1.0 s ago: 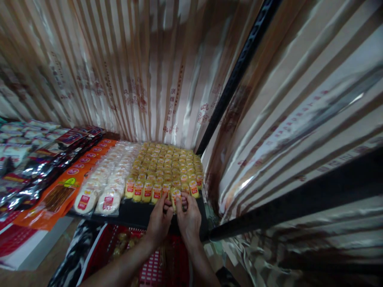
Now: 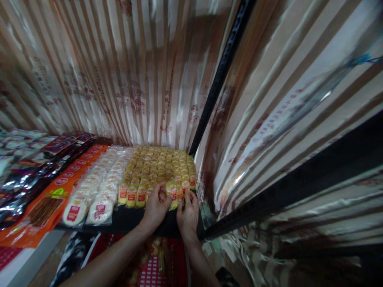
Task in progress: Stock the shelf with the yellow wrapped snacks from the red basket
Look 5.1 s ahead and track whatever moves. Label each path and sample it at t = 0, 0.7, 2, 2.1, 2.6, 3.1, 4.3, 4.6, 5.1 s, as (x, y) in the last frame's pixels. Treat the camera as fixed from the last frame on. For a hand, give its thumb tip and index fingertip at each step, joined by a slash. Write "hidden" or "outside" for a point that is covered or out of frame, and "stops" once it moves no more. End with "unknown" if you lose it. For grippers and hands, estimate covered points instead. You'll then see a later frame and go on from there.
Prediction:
yellow wrapped snack with red label: (172, 192) (196, 182) (195, 189) stops
left hand: (170, 195)/(167, 185) (193, 186)/(195, 179) (182, 198)/(189, 194) (183, 201)/(190, 196) (187, 201)/(193, 194) (187, 199)/(190, 189) (199, 185)/(197, 176) (201, 185)/(198, 174) (201, 177)/(199, 169)
right hand: (182, 199)/(185, 189) (183, 204)/(181, 197) (186, 201)/(186, 192) (186, 202)/(185, 193) (188, 202)/(190, 192) (190, 201)/(194, 187) (186, 196)/(193, 183) (185, 196)/(197, 184) (191, 196)/(198, 181)

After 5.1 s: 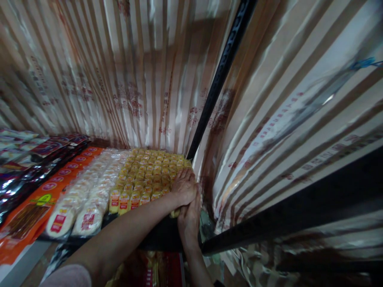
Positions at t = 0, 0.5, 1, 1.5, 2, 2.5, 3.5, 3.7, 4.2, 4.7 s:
left hand: (198, 184)/(196, 174) (198, 182)/(197, 174) (171, 217)/(181, 211) (158, 249)/(168, 239) (162, 232)/(174, 225) (179, 192)/(180, 187) (179, 192)/(184, 189) (174, 218)/(181, 214) (166, 227)/(171, 212) (167, 227)/(175, 213)
right hand: (187, 204)/(195, 188) (188, 203)/(195, 188) (182, 214)/(181, 200) (179, 209)/(180, 192) (182, 210)/(182, 195) (184, 210)/(185, 199) (181, 210)/(181, 197) (182, 210)/(181, 199) (177, 212)/(180, 203) (176, 211)/(180, 202)

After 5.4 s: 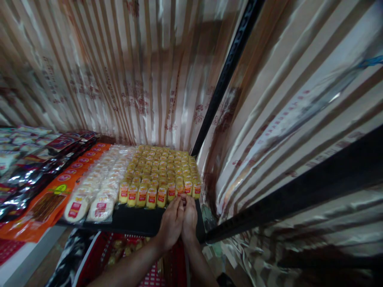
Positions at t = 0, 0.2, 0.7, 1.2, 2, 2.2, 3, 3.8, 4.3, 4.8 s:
left hand: (180, 206)/(183, 198) (181, 204)/(184, 194) (181, 204)/(182, 191) (182, 205)/(183, 193) (179, 209)/(179, 197) (177, 212)/(176, 198) (170, 216)/(168, 200) (172, 210)/(174, 196) (174, 206)/(175, 191) unknown
right hand: (184, 204)/(180, 197) (184, 203)/(182, 195) (182, 204)/(182, 193) (182, 204)/(179, 194) (185, 204)/(184, 190) (182, 207)/(178, 192) (173, 207)/(168, 193) (172, 203)/(168, 190) (171, 203)/(168, 191) (170, 205)/(165, 192)

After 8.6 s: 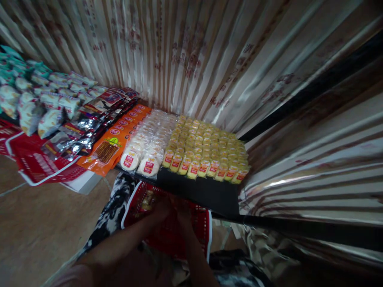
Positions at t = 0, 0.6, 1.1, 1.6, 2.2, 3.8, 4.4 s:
yellow wrapped snack with red label: hidden hidden (181, 205) (190, 207) (213, 196) (239, 181) (241, 181)

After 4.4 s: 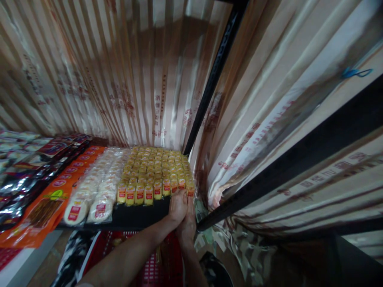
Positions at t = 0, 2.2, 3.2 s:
left hand: (184, 195)/(188, 191) (142, 241)/(143, 243) (175, 198)/(175, 191)

